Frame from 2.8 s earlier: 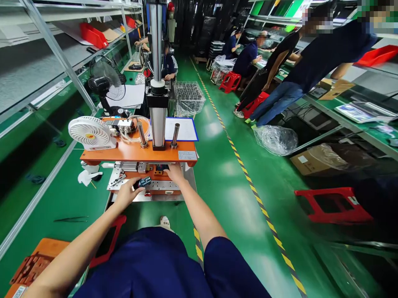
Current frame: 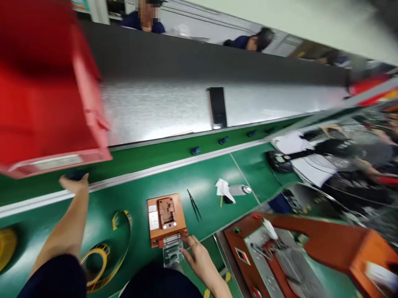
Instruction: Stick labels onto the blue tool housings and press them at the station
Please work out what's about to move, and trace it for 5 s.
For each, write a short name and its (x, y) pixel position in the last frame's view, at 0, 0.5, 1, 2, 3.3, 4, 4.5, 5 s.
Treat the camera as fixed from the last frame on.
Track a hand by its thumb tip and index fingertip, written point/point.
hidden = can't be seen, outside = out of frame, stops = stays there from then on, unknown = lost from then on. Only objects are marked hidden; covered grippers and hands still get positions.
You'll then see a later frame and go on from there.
blue tool housing: (195, 151) (195, 152) (193, 157) (177, 246) (169, 212) stops
black tweezers: (194, 204) (194, 204) (194, 204) (194, 204) (195, 203) (184, 213) (153, 217) (162, 213)
yellow label roll with loose strip: (103, 258) (103, 258) (103, 258) (103, 258) (108, 261) (108, 264) (105, 267) (109, 264)
clear hinged jig cover: (173, 251) (172, 229) stops
small black and red label: hidden hidden hidden hidden hidden (127, 237) (132, 241) (140, 237)
right hand: (185, 250)/(181, 244) (188, 261)/(187, 253) (197, 262)/(197, 255) (187, 270)/(179, 236) (199, 214)/(200, 213) (177, 224)/(176, 219) (144, 229)/(145, 224) (151, 225)/(153, 221)

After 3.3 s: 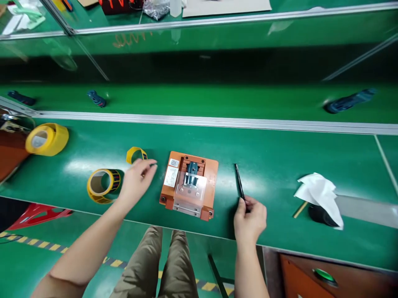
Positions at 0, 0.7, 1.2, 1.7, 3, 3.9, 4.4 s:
black tweezers: (240, 184) (218, 178) (167, 160) (180, 161) (233, 172) (233, 173) (274, 191)
small black and red label: hidden (131, 170) (134, 177) (141, 174) (193, 182) (194, 180) hidden
left hand: (159, 167)/(159, 161) (131, 172)/(130, 167) (132, 178)/(129, 186) (135, 174)/(139, 175) (187, 211)/(195, 199) (186, 206)/(200, 191) (195, 214)/(196, 179)
right hand: (242, 200)/(243, 200) (197, 185)/(200, 179) (148, 168)/(151, 162) (158, 167)/(162, 165) (211, 177)/(213, 176) (212, 177)/(214, 176) (250, 183)/(253, 182)

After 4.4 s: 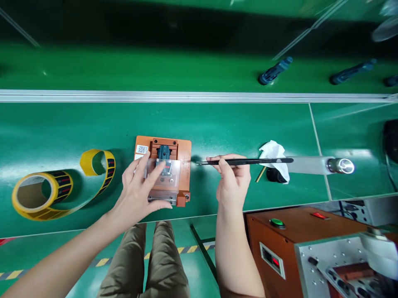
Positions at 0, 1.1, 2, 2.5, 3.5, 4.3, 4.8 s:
black tweezers: (244, 161) (218, 163) stops
clear hinged jig cover: (163, 180) (157, 218) stops
small black and red label: hidden (163, 166) (163, 166) (172, 186) hidden hidden hidden
left hand: (169, 202)/(165, 164) (155, 160)/(156, 162) (149, 162)/(150, 161) (128, 185)/(132, 186) unknown
right hand: (222, 158)/(225, 156) (171, 161)/(171, 165) (175, 162)/(179, 166) (169, 170)/(160, 163) unknown

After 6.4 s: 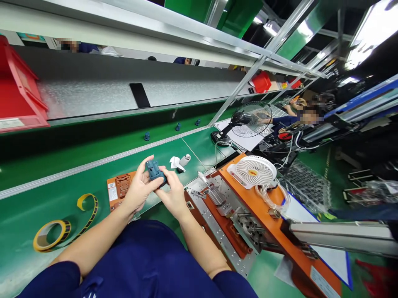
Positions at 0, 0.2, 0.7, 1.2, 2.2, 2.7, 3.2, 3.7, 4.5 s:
blue tool housing: (155, 172) (153, 173) (151, 177) (159, 184) (205, 221) (206, 235) (200, 236) (198, 237) (195, 235)
small black and red label: (162, 180) (158, 179) (152, 184) hidden hidden hidden hidden hidden hidden
left hand: (161, 176)/(153, 158) (144, 167)/(149, 157) (147, 178)/(151, 163) (154, 187)/(158, 171) (213, 227)/(206, 220) (207, 247)/(205, 231) (201, 248)/(201, 232) (199, 250)/(200, 233) (197, 245)/(198, 230)
right hand: (154, 186)/(158, 167) (148, 191)/(155, 167) (145, 191)/(157, 175) (155, 197)/(164, 182) (196, 230)/(206, 219) (210, 236)/(208, 229) (204, 234)/(200, 232) (203, 235)/(198, 232) (198, 231)/(195, 230)

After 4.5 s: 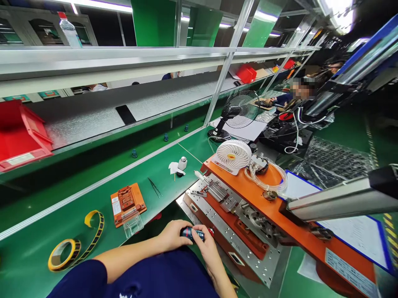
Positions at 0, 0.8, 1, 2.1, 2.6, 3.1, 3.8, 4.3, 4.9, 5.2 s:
blue tool housing: hidden (256, 224) (256, 225) (285, 281) (210, 246) (145, 216) (64, 190) (54, 195) stops
blue tool housing: (192, 234) (211, 225) (223, 221) hidden hidden hidden hidden hidden hidden hidden
blue tool housing: (134, 154) (134, 154) (134, 154) (134, 154) (134, 154) (134, 154) (134, 154) (134, 154) (121, 166) (118, 181)
left hand: (194, 245)/(195, 229) (212, 234)/(211, 220) (222, 227)/(221, 215) (190, 177)/(192, 183) (181, 188)/(182, 188) (148, 226)/(152, 212) (70, 187)/(62, 191) (110, 165)/(106, 162) (118, 160)/(124, 161) (117, 169)/(126, 174)
right hand: (193, 230)/(192, 229) (256, 234)/(259, 226) (253, 227)/(256, 220) (283, 280)/(273, 278) unknown

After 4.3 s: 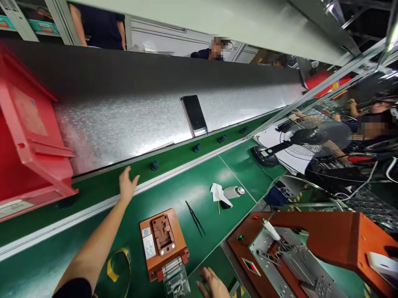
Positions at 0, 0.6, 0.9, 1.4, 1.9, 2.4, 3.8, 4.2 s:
blue tool housing: (154, 166) (160, 190) (174, 239) (181, 273) (162, 238) (162, 234) stops
black tweezers: (195, 217) (195, 217) (195, 217) (195, 217) (195, 217) (194, 217) (143, 254) (130, 256)
yellow label roll with loose strip: (118, 269) (118, 269) (118, 269) (118, 269) (118, 269) (118, 269) outside outside
clear hinged jig cover: (176, 279) (176, 279) (176, 279) (176, 279) (179, 293) (177, 264) (158, 269) (158, 269)
left hand: (138, 177)/(131, 170) (158, 180)/(165, 183) (177, 223)/(189, 232) (177, 258)/(190, 273) outside/(161, 294) (166, 274)/(165, 257) outside outside
right hand: (201, 282)/(197, 278) (209, 275)/(207, 274) (201, 272)/(198, 242) outside/(180, 254) (168, 255)/(159, 227) (194, 227)/(196, 216) (131, 275)/(130, 265) (118, 279)/(120, 269)

